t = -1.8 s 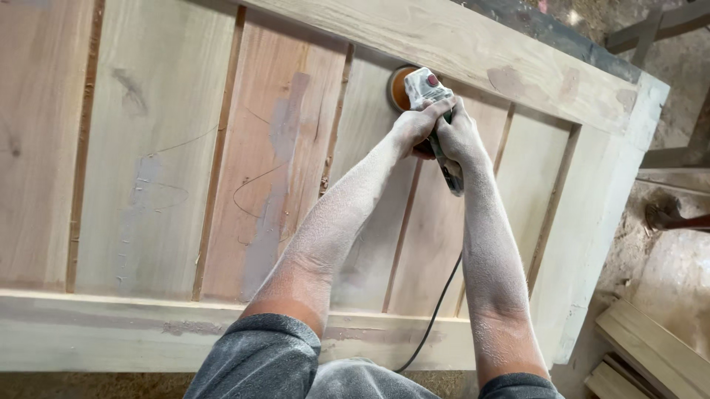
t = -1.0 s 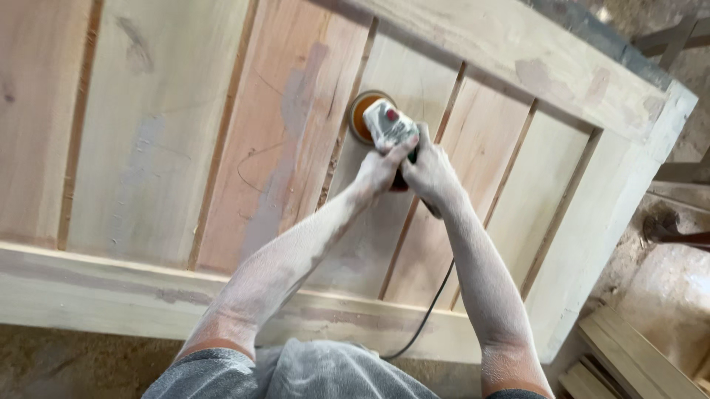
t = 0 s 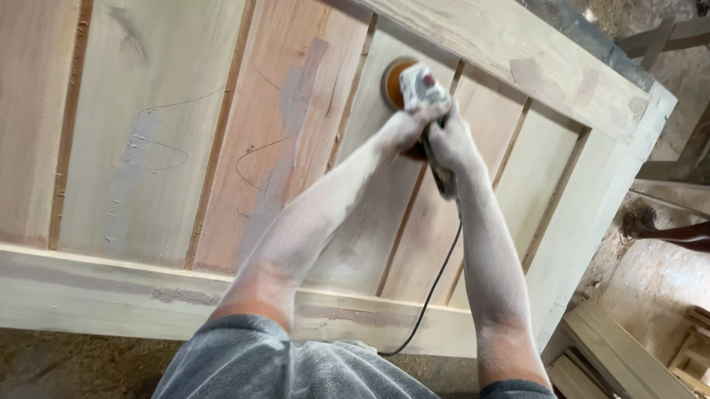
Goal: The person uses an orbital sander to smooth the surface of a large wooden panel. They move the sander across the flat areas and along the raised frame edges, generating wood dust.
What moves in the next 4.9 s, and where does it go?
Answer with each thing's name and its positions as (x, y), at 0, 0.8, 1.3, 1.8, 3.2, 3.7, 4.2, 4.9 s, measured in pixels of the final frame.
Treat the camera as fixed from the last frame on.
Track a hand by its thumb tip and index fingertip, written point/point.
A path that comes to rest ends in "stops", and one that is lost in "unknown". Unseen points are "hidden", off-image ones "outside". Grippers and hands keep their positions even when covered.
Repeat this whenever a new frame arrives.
white and green sander with orange disc: (425, 100) (450, 122) (409, 198) (448, 142) (395, 187) (434, 98) (418, 175) (401, 192)
left hand: (441, 106)/(437, 125) (467, 129)/(457, 149) (429, 206)/(426, 206) (468, 152)/(462, 167) (413, 198)/(410, 199) (452, 101)/(444, 130) (431, 185)/(433, 194) (419, 199)/(422, 194)
right hand: (434, 120)/(442, 94) (462, 145)/(469, 121) (428, 220)/(428, 186) (463, 168)/(470, 139) (411, 209)/(414, 175) (447, 120)/(457, 99) (430, 202)/(435, 172) (421, 213)/(422, 178)

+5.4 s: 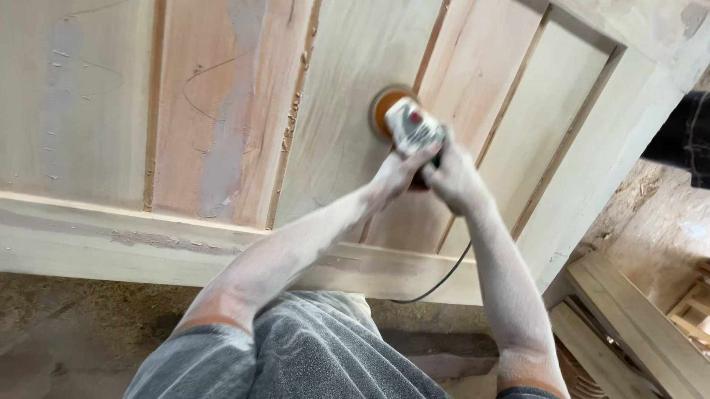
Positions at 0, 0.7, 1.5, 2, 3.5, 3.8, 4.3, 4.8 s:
white and green sander with orange disc: (414, 133) (434, 122) (379, 209) (384, 164) (303, 225) (319, 233) (351, 210) (379, 159)
left hand: (432, 147)/(435, 150) (452, 135)/(455, 136) (400, 223)/(400, 207) (407, 176)/(411, 167) (320, 235)/(332, 217) (337, 240)/(348, 223) (370, 220)/(379, 209) (393, 173)/(401, 171)
right hand: (427, 163)/(437, 126) (451, 148)/(457, 110) (396, 238)/(399, 198) (406, 191)/(405, 150) (322, 244)/(321, 207) (330, 253)/(330, 215) (363, 231)/(362, 195) (389, 180)/(394, 155)

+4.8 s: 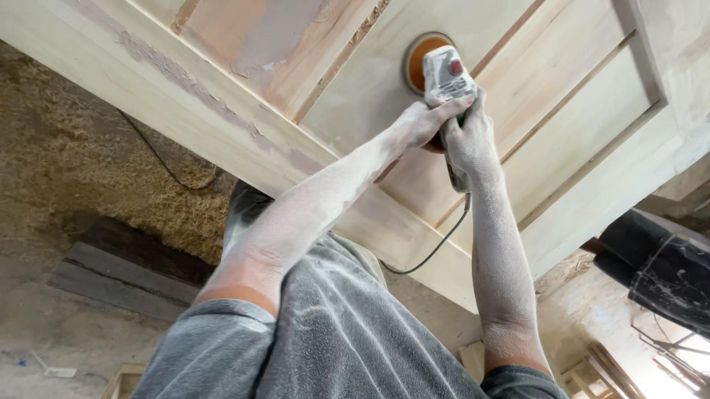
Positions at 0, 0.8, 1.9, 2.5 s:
white and green sander with orange disc: (448, 86) (440, 77) (398, 153) (403, 121)
left hand: (461, 102)/(455, 115) (459, 91)/(458, 98) (415, 160)/(408, 163) (183, 90)/(215, 105)
right hand: (451, 111)/(464, 89) (455, 103)/(469, 64) (405, 183)/(423, 130) (385, 148)/(422, 124)

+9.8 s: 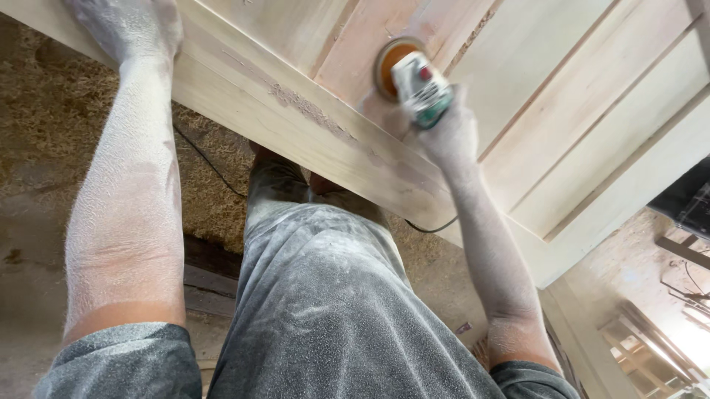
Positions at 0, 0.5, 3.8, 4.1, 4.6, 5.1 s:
white and green sander with orange disc: (420, 90) (446, 55) outside (366, 34) outside outside
right hand: (413, 119)/(445, 92) (433, 86)/(470, 65) outside (361, 73)/(397, 35) outside outside

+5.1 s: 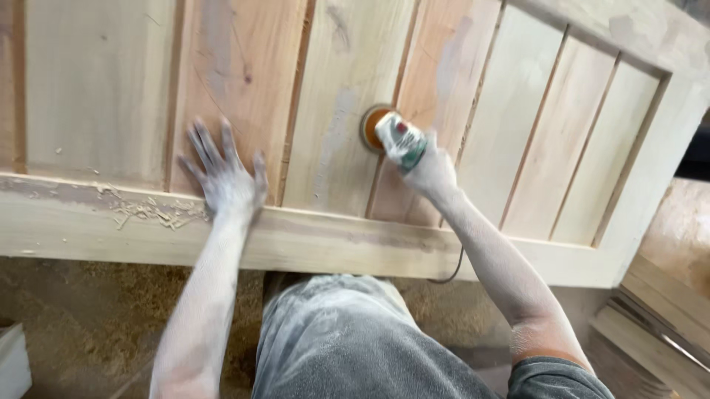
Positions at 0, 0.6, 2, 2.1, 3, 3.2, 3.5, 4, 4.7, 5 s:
white and green sander with orange disc: (399, 141) (437, 70) (426, 108) (430, 92) (442, 12) outside outside outside (517, 13) outside
left hand: (265, 148)/(221, 116) (270, 117)/(223, 87) (260, 111)/(222, 81) (261, 110)/(223, 80) (260, 112)/(222, 77) (260, 114)/(222, 78) (257, 112)/(221, 77) (254, 112)/(225, 75) stops
right hand: (402, 165)/(427, 135) (434, 93)/(462, 68) (431, 134)/(452, 111) (436, 121)/(457, 95) (439, 38)/(465, 11) (439, 23)/outside (425, 13)/outside (451, 19)/outside (499, 41)/(529, 22) (437, 14)/outside

